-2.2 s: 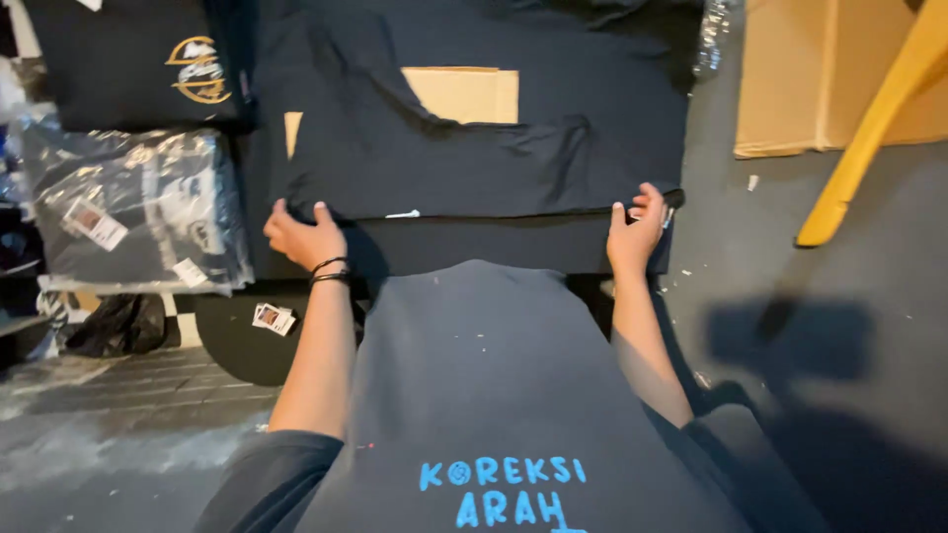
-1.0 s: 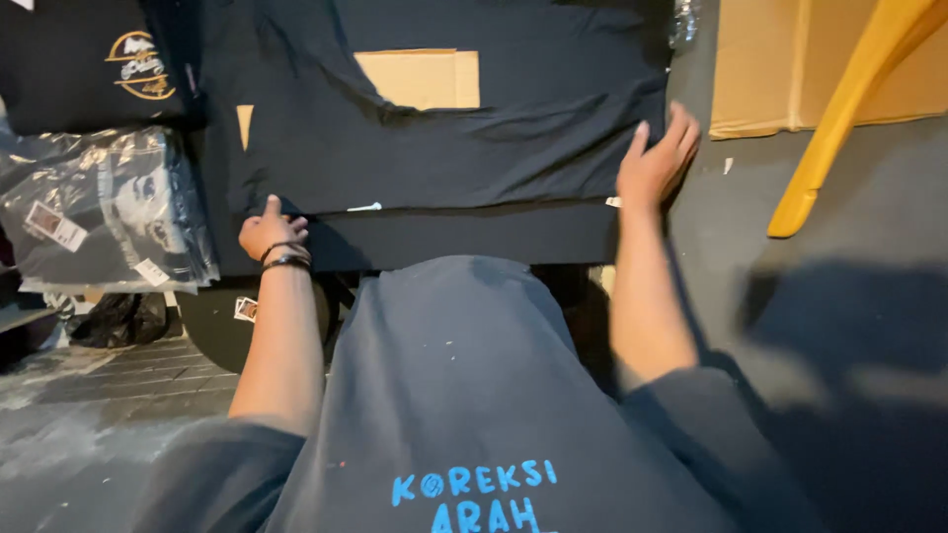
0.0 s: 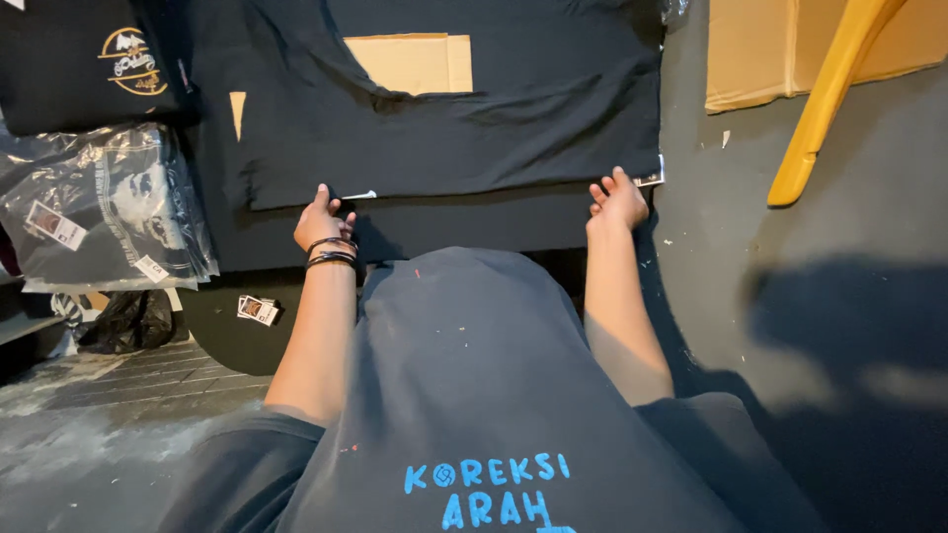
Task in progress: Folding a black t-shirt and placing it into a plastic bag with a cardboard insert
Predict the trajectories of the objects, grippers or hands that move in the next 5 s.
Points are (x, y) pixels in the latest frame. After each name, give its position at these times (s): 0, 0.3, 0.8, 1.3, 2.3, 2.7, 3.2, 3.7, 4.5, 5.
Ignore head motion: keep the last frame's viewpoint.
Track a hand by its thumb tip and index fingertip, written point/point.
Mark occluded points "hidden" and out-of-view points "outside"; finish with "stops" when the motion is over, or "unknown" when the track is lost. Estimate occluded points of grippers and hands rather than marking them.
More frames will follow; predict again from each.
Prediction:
black t-shirt: (486, 68) (485, 67) (482, 75) (480, 72) (463, 76) (479, 74) (482, 68) (486, 65) (454, 52) (433, 42)
left hand: (323, 187)/(323, 202) (324, 189)/(322, 204) (271, 196)/(284, 209) (255, 216)/(241, 223) (355, 173)/(325, 129) (362, 172)/(334, 127) (398, 147)/(378, 107) (412, 136)/(382, 73) (318, 100)/(298, 60) (250, 9)/outside
right hand: (618, 167)/(618, 175) (621, 172)/(621, 183) (626, 182)/(626, 193) (617, 188)/(623, 193) (430, 195)/(426, 152) (588, 180)/(616, 147) (583, 140)/(616, 96) (577, 114)/(605, 71) (400, 130)/(399, 85) (325, 34)/(333, 6)

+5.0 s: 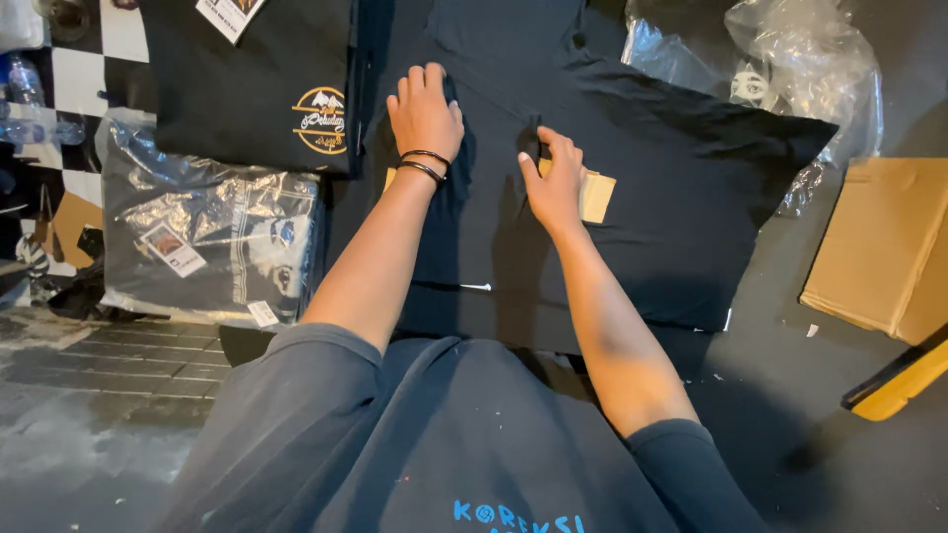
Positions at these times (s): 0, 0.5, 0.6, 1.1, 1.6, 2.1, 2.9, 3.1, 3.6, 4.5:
black t-shirt: (624, 198) (619, 200) (619, 204) (621, 218) (615, 222) (617, 222) (617, 224) (617, 223) (616, 228) (624, 228)
left hand: (452, 104)/(443, 80) (433, 115)/(434, 110) (418, 168)/(416, 170) (411, 194)/(394, 195) (409, 186)/(400, 188) (403, 214)/(399, 215) (404, 260)/(397, 256) (402, 264)/(395, 263) (391, 239)/(378, 230) (478, 241)/(469, 198)
right hand: (524, 155)/(537, 132) (546, 169)/(545, 159) (532, 220)/(527, 215) (521, 223)/(524, 231) (532, 218)/(530, 238) (539, 217)/(534, 226) (507, 266)/(512, 268) (513, 270)/(516, 273) (511, 270)/(521, 273) (519, 245)/(533, 213)

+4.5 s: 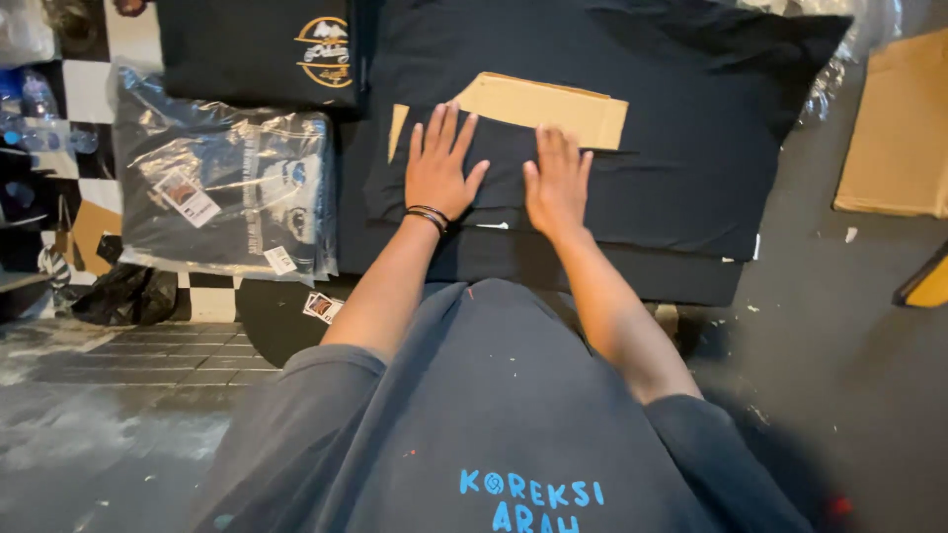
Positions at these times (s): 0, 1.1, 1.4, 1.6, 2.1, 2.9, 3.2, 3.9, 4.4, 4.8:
black t-shirt: (637, 127) (652, 131) (650, 129) (647, 130) (647, 129) (654, 131) (657, 131) (648, 136) stops
left hand: (487, 163)/(474, 115) (545, 169)/(541, 126) (607, 246)/(617, 226) (609, 241)/(605, 235) (611, 248)/(606, 241) (633, 249)/(628, 244) (649, 245)/(683, 226) (668, 249)/(687, 225) (663, 248)/(687, 222) (663, 257)/(713, 247)
right hand: (529, 165)/(541, 127) (721, 213)/(753, 185) (705, 262)/(722, 240) (745, 258)/(742, 246) (760, 260)/(758, 262) (706, 255)/(708, 253) (730, 258)/(737, 256) (746, 249)/(731, 258) (747, 257)/(744, 259) (747, 257)/(745, 257)

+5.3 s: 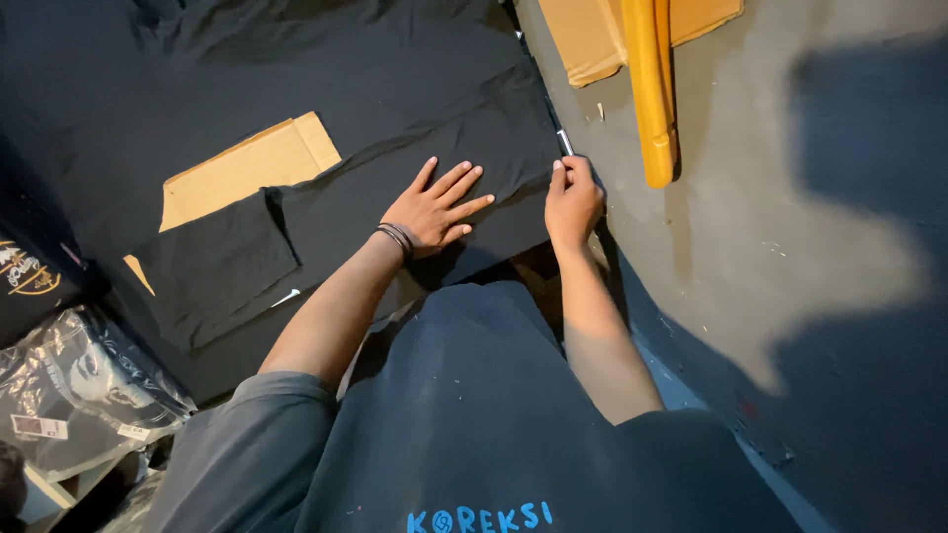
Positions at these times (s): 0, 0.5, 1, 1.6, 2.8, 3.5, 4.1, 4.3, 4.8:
black t-shirt: (342, 130) (340, 131) (332, 133) (328, 134) (280, 152) (303, 141) (276, 94) (278, 79) (254, 118)
left hand: (471, 229)/(492, 198) (439, 244)/(441, 204) (342, 241)/(304, 211) (274, 237)/(218, 219) (191, 262)/(137, 245) (184, 265)/(119, 246) (129, 155)/(63, 126) (129, 150)/(79, 121) (97, 142)/(36, 88)
right hand: (562, 165)/(564, 164) (513, 188)/(529, 144) (468, 194)/(478, 146) (434, 164)/(426, 121) (254, 266)/(221, 230) (421, 168)/(418, 123) (196, 87)/(164, 26) (100, 21)/outside (149, 149)/(124, 145)

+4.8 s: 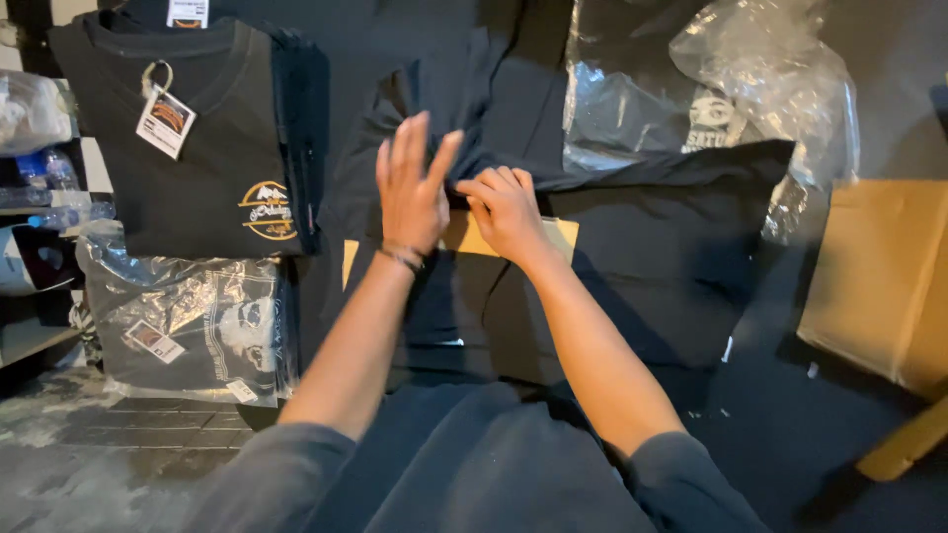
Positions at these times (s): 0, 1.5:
left hand: (441, 177)/(455, 134) (336, 209)/(334, 206)
right hand: (470, 201)/(457, 189) (723, 238)/(730, 233)

